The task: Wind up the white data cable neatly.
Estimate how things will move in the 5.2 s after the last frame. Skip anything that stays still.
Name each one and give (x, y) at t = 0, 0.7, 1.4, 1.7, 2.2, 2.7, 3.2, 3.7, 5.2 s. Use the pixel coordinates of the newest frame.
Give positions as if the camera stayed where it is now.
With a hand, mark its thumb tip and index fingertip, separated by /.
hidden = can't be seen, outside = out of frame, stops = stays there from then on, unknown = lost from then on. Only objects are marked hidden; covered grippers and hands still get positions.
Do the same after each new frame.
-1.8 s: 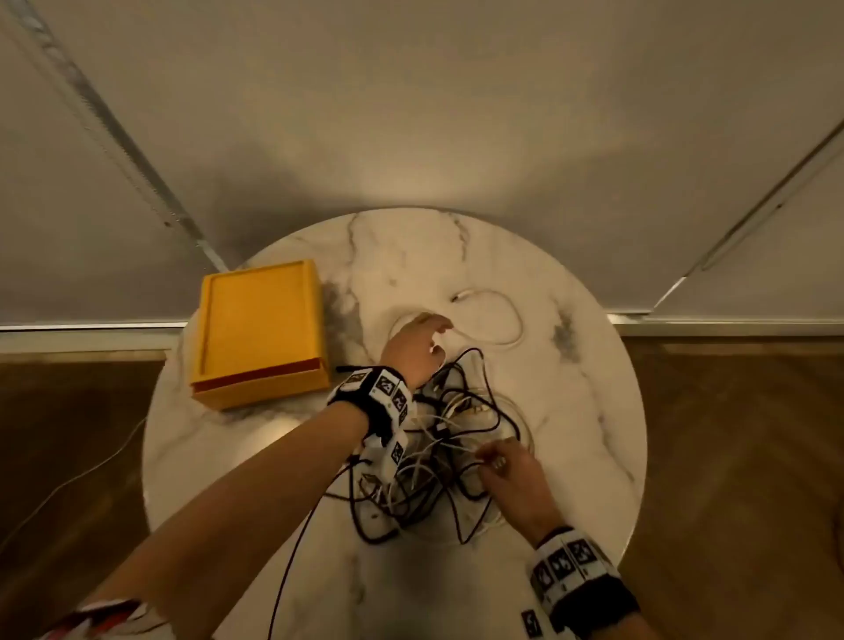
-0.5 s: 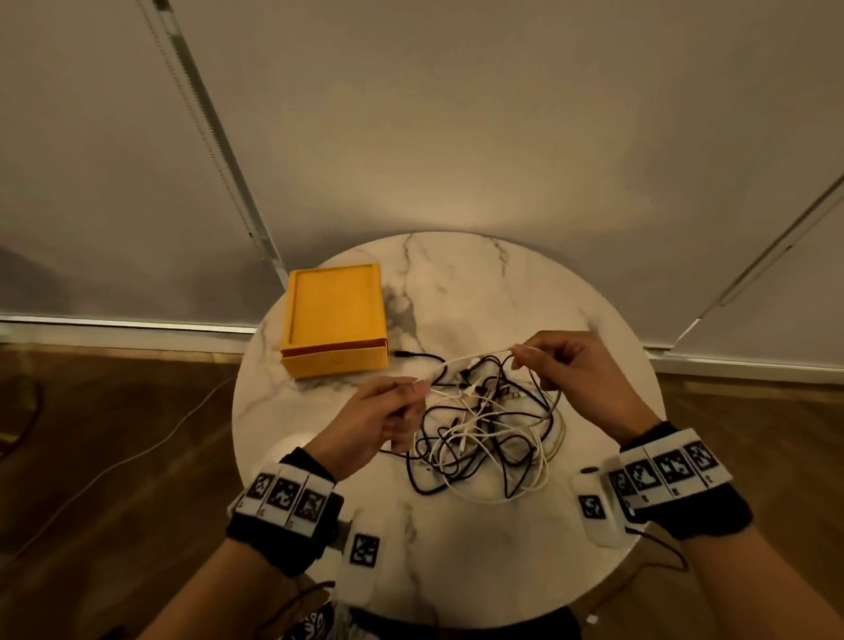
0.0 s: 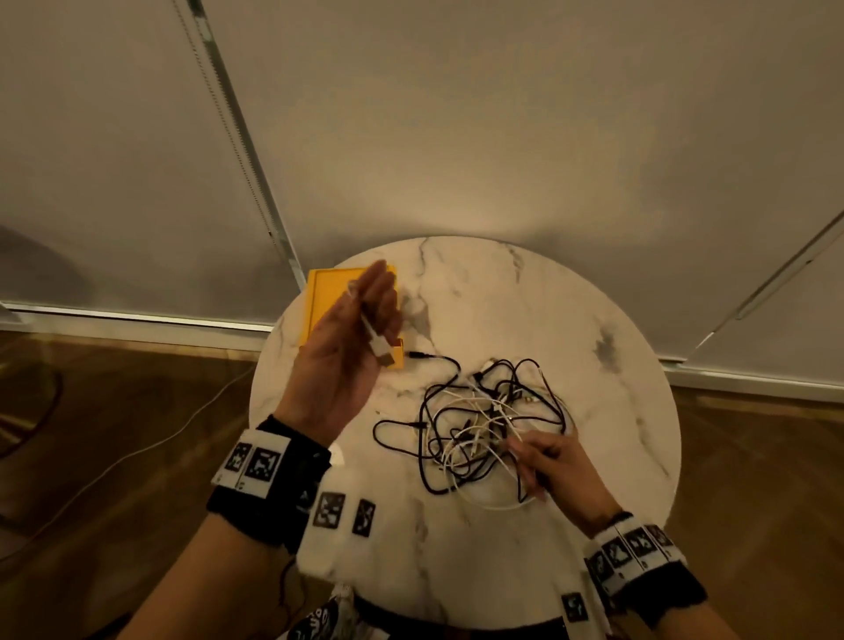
white data cable: (429, 369) (490, 389) (468, 361) (477, 361) (456, 410) (482, 397) (465, 401) (465, 403) (447, 390)
left hand: (354, 295)/(387, 271) (436, 392)/(450, 396) (487, 341)/(475, 278) (492, 368)/(506, 323) (451, 416)/(416, 438) (475, 391)/(459, 422) (455, 412)/(466, 440) (442, 371)/(454, 412) (454, 373)/(474, 358)
right hand: (509, 436)/(506, 460) (564, 395)/(556, 395) (471, 420)/(458, 437) (484, 416)/(479, 400) (535, 434)/(519, 435) (494, 395)/(487, 396) (503, 394)/(495, 389) (468, 384)/(459, 409) (472, 464)/(454, 448)

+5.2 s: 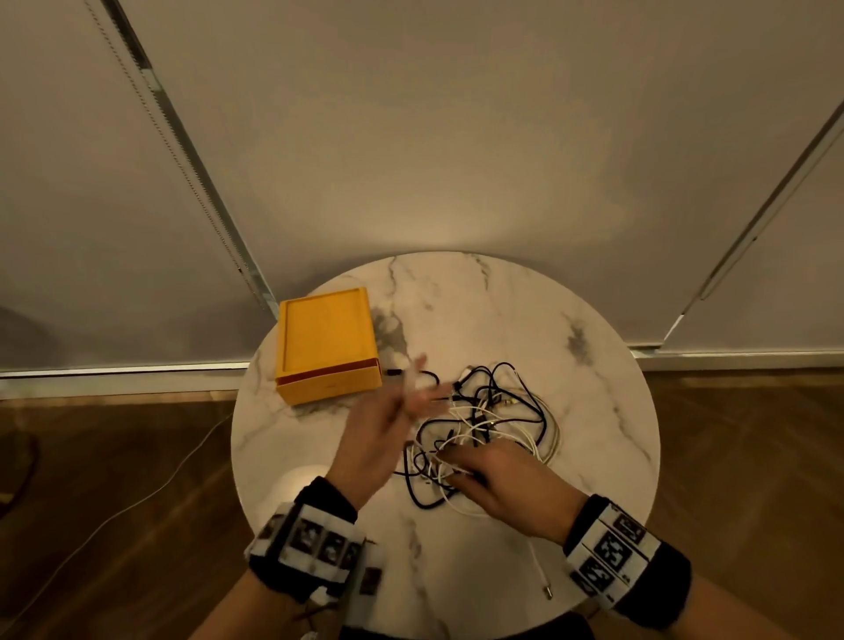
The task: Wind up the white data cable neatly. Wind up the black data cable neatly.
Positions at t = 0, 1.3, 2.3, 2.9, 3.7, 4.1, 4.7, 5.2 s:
white data cable: (415, 402) (426, 443) (432, 422) (414, 521) (410, 552) stops
black data cable: hidden hidden hidden hidden hidden hidden (477, 377) (492, 337)
left hand: (417, 385)/(437, 368) (405, 406)/(411, 439) (442, 422)/(438, 399) (400, 500)/(406, 492) (405, 514)/(403, 508) (413, 424)/(421, 426) (466, 383)/(462, 375) (487, 338)/(479, 351)
right hand: (449, 473)/(431, 459) (430, 444)/(416, 435) (451, 418)/(438, 411) (425, 505)/(424, 508) (421, 527)/(425, 524) (450, 460)/(452, 468) (496, 454)/(491, 453) (495, 337)/(483, 334)

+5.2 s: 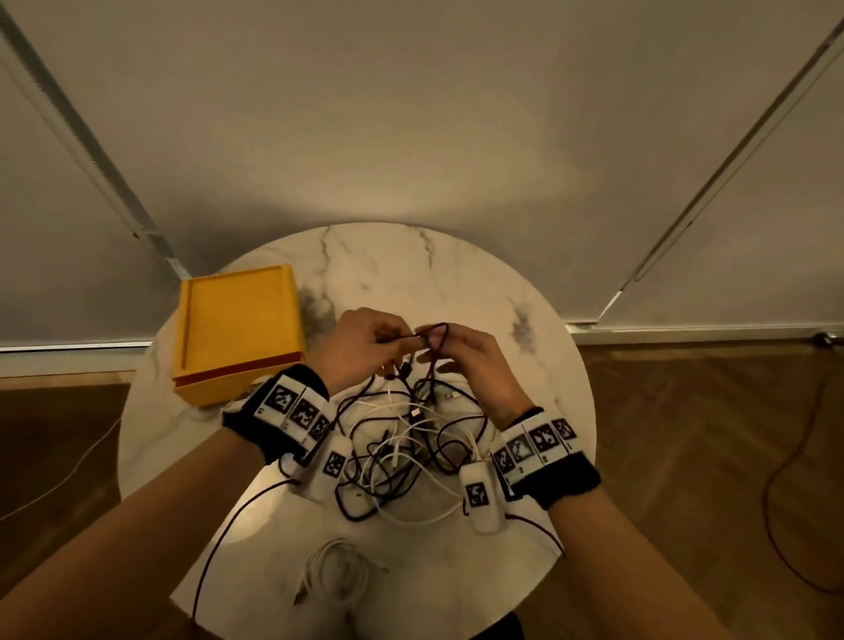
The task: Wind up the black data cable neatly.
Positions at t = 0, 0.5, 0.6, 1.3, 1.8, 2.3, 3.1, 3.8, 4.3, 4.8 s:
black data cable: (429, 338) (377, 394) (376, 400) (349, 398) (344, 425) (335, 467) (364, 498) (370, 474) (382, 501) (364, 508)
left hand: (422, 340)/(413, 354) (359, 405)/(343, 429) (353, 416)/(334, 447) (330, 397)/(351, 422) (288, 454)/(303, 499) (341, 434)/(354, 439) (352, 497)/(382, 524) (380, 462)/(396, 418) (384, 509)/(379, 536) (367, 507)/(347, 542)
right hand: (432, 339)/(419, 333) (411, 376)/(398, 397) (413, 381)/(399, 401) (360, 397)/(353, 406) (415, 410)/(406, 406) (343, 505)/(345, 519) (391, 493)/(381, 478) (364, 524)/(347, 507) (388, 507)/(383, 496) (375, 516)/(373, 502)

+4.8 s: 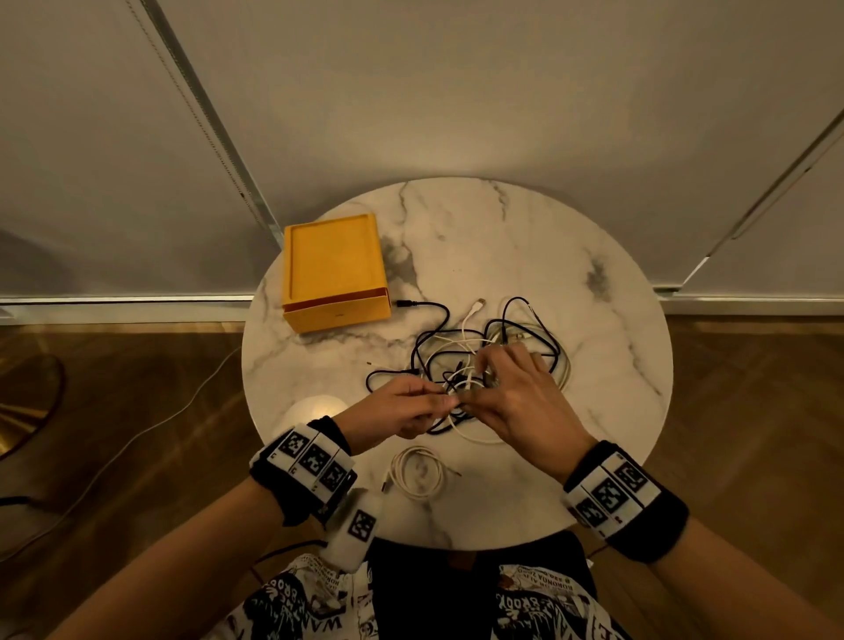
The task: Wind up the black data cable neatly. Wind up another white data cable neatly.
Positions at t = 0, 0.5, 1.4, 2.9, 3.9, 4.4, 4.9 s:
black data cable: (452, 396) (453, 373) (444, 370) (414, 468) stops
white data cable: (472, 340) (472, 340) (472, 340) (472, 340) (472, 340) (531, 314) (606, 201)
left hand: (454, 399)/(439, 419) (443, 350)/(448, 387) (447, 367)/(448, 349) (411, 454)/(406, 443) (495, 356)/(501, 348) (462, 325)/(464, 329) (481, 284)/(466, 297)
right hand: (462, 405)/(457, 400) (456, 379)/(443, 372) (456, 383)/(456, 357) (425, 459)/(429, 453) (493, 447)/(483, 442) (496, 442)/(487, 441) (516, 353)/(511, 347)

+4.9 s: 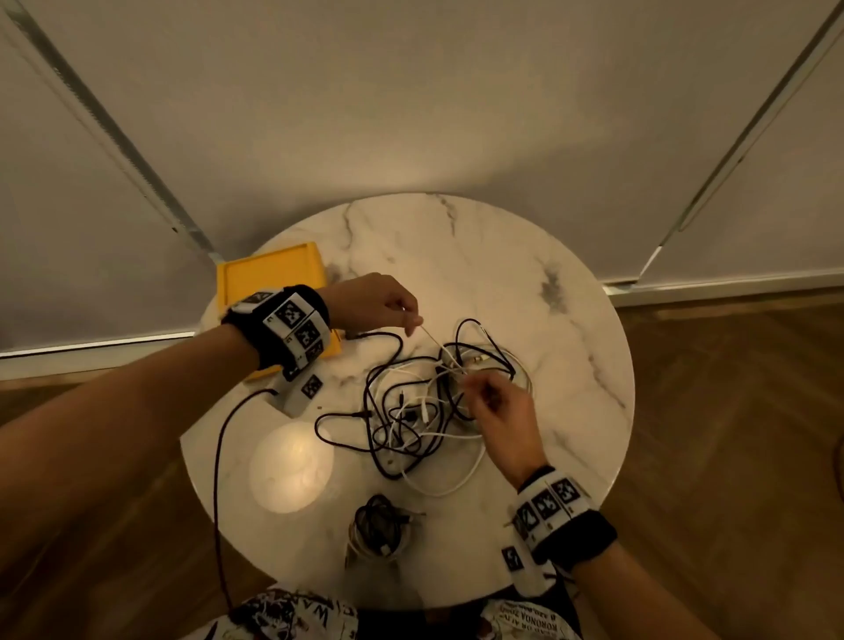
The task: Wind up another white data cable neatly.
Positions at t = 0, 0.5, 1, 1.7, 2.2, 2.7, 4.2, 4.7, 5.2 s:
white data cable: (442, 350) (380, 222) (387, 420) (445, 428) (314, 423) (316, 371) (128, 432) (177, 516) hidden
thin black cable: (477, 356) (477, 356) (477, 356) (493, 454) (513, 394) (494, 423) stops
left hand: (422, 319)/(408, 334) (325, 122)/(338, 153) (404, 349)/(409, 366) (455, 374)/(462, 365) (351, 317)/(366, 330) (357, 287)/(367, 299) (272, 321)/(313, 317) (351, 374)/(373, 383) (339, 404)/(377, 441)
right hand: (468, 388)/(461, 383) (460, 357)/(472, 377) (453, 358)/(469, 373) (460, 446)/(451, 399) (533, 356)/(533, 344) (432, 346)/(431, 326) (374, 376)/(373, 393) (347, 436)/(347, 437) (394, 375)/(384, 377)

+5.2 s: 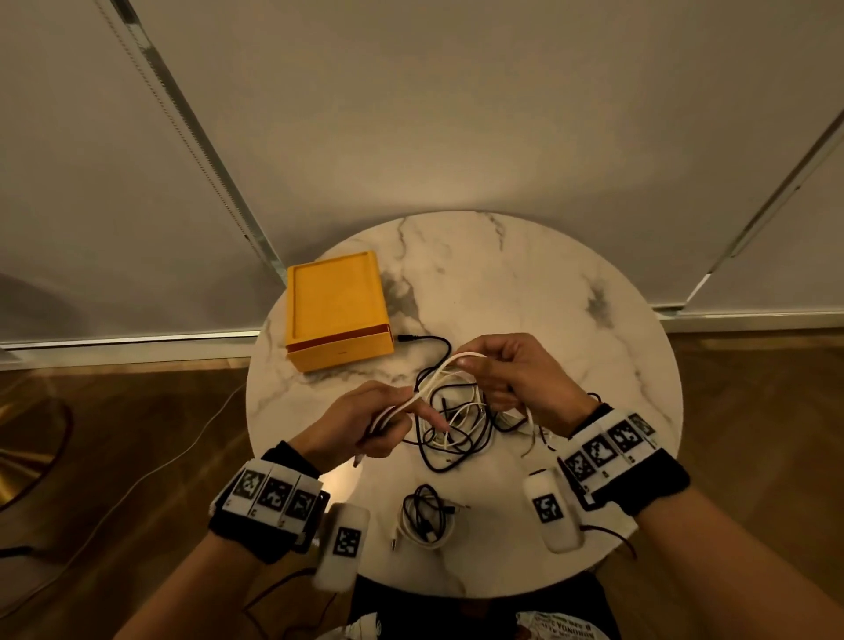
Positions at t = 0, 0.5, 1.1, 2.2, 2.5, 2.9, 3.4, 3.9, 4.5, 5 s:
white data cable: (429, 383) (428, 407) (416, 381) (413, 382) (425, 374) (464, 404) (434, 370) (438, 397) (436, 426) (429, 407)
left hand: (412, 384)/(443, 422) (449, 382)/(498, 397) (424, 370)/(430, 352) (413, 351)/(434, 336) (434, 377)/(436, 352) (472, 401)/(475, 446) (422, 320)/(466, 308) (441, 388)/(446, 420) (440, 401)/(447, 441) (410, 373)/(421, 390)
right hand: (461, 363)/(451, 366) (444, 371)/(437, 374) (442, 414)/(439, 419) (439, 419)/(418, 433) (454, 412)/(446, 414) (470, 391)/(475, 387) (460, 406)/(439, 425) (462, 406)/(456, 406) (445, 386)/(439, 425) (452, 387)/(434, 400)

